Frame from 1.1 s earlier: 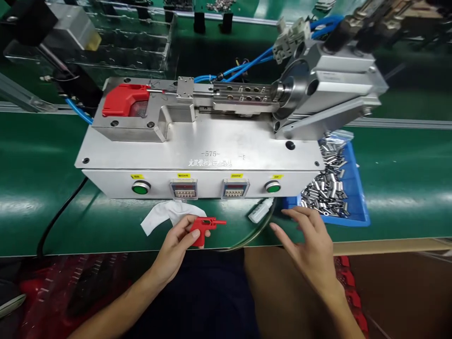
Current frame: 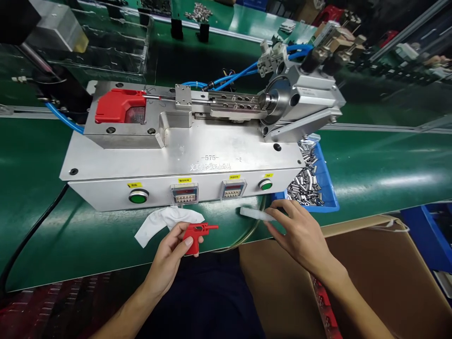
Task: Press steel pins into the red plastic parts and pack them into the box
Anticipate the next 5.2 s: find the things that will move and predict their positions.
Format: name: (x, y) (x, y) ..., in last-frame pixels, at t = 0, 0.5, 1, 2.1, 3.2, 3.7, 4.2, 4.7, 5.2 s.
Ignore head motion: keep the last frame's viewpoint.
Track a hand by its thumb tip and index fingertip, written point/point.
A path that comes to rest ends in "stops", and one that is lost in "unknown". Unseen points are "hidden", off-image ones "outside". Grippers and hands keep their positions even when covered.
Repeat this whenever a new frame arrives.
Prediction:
red plastic part: (196, 234) (197, 231) (212, 229) (214, 230) (194, 242) (195, 236) stops
white glue bottle: (257, 215) (250, 215) (260, 231) (257, 225) (251, 211) stops
left hand: (195, 232)/(197, 230) (198, 231)/(197, 231) (213, 230)/(208, 230) (214, 230)/(210, 231) (191, 240)/(191, 233) (194, 239)/(195, 234) (190, 241)/(192, 230) (189, 243)/(192, 231) (186, 245)/(191, 231)
right hand: (266, 213)/(264, 213) (248, 216)/(244, 213) (253, 230)/(256, 233) (252, 225)/(252, 226) (274, 230)/(271, 207) (301, 172)/(300, 180) unknown

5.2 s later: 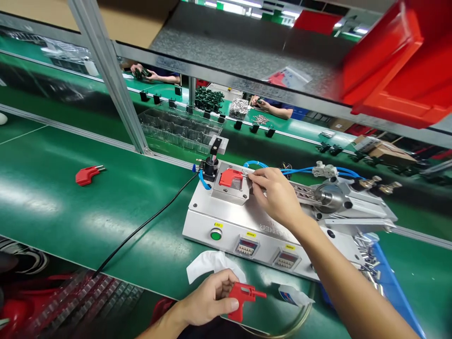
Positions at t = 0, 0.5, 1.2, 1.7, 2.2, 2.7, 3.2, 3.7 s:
red plastic part: (230, 177) (230, 177) (230, 177) (230, 177) (268, 182) (290, 231) (290, 233) (287, 235)
red plastic part: (241, 298) (241, 300) (241, 300) (242, 299) (243, 303) (235, 179) (237, 180) (231, 188)
steel pin: (248, 175) (251, 177) (250, 177) (252, 179) (254, 182) stops
left hand: (239, 305)/(235, 293) (241, 308)/(236, 294) (241, 307)/(236, 293) (241, 308)/(236, 292) (238, 315)/(236, 296) (234, 186)/(237, 171) (234, 178)/(234, 180) (219, 226)/(224, 226)
right hand: (253, 181)/(242, 177) (255, 183)/(248, 178) (253, 184)/(248, 175) (242, 176)/(235, 175) (278, 185)/(274, 187) (305, 235)/(299, 231) (309, 239)/(302, 231) (342, 296)/(337, 287)

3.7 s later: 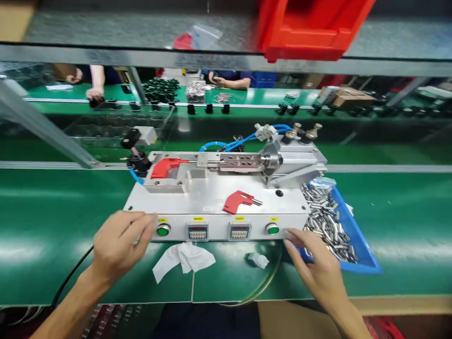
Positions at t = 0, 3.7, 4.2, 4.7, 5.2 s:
red plastic part: hidden (317, 300) (210, 270) (208, 264) (206, 263)
white glue bottle: (258, 260) (258, 260) (258, 260) (248, 265) (244, 271)
left hand: (151, 212)/(159, 211) (209, 334)/(219, 283) (209, 270)/(211, 270) (208, 268)/(207, 264) (206, 268)/(204, 262)
right hand: (287, 240)/(283, 234) (348, 304)/(336, 303) (251, 266)/(255, 244) (242, 267)/(243, 264) (238, 268)/(242, 276)

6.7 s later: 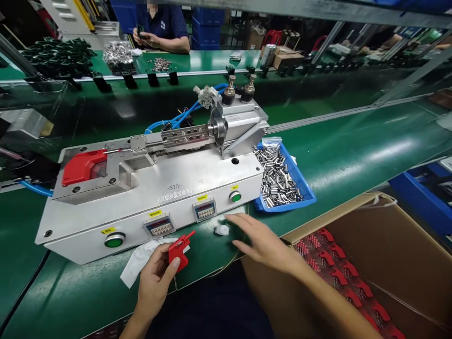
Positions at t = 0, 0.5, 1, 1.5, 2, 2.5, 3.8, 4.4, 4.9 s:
red plastic part: (83, 166) (83, 166) (83, 166) (83, 166) (83, 166) (88, 155) (160, 179) stops
red plastic part: (179, 252) (176, 253) (179, 247) (175, 244) (174, 246) (176, 244) (93, 151) (73, 159) (77, 157)
steel pin: hidden hidden hidden (127, 134) (120, 142) hidden (127, 141) stops
left hand: (178, 255)/(175, 246) (175, 255)/(176, 247) (175, 251)/(180, 245) (172, 249)/(177, 244) (172, 251)/(176, 246) (170, 250)/(175, 245) (61, 153)/(82, 150) (65, 187)/(70, 178) (106, 231)/(110, 229)
right hand: (237, 235)/(227, 221) (263, 190)/(265, 193) unknown

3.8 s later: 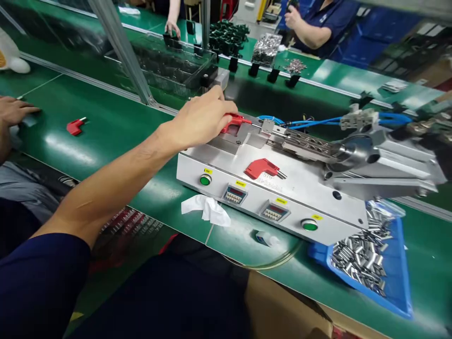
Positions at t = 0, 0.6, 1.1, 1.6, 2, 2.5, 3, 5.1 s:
red plastic part: (261, 169) (261, 169) (261, 169) (261, 169) (268, 167) (255, 151) (261, 151) (201, 175)
steel pin: (281, 175) (281, 175) (281, 175) (281, 175) (286, 175) (272, 153) (282, 152) (215, 145)
left hand: (227, 113)/(232, 117) (219, 136)/(222, 132) (208, 178)/(211, 178) (210, 173)/(212, 177) (264, 205)/(270, 181) (267, 189)/(265, 163) (255, 173)/(257, 173) (180, 167)/(202, 161)

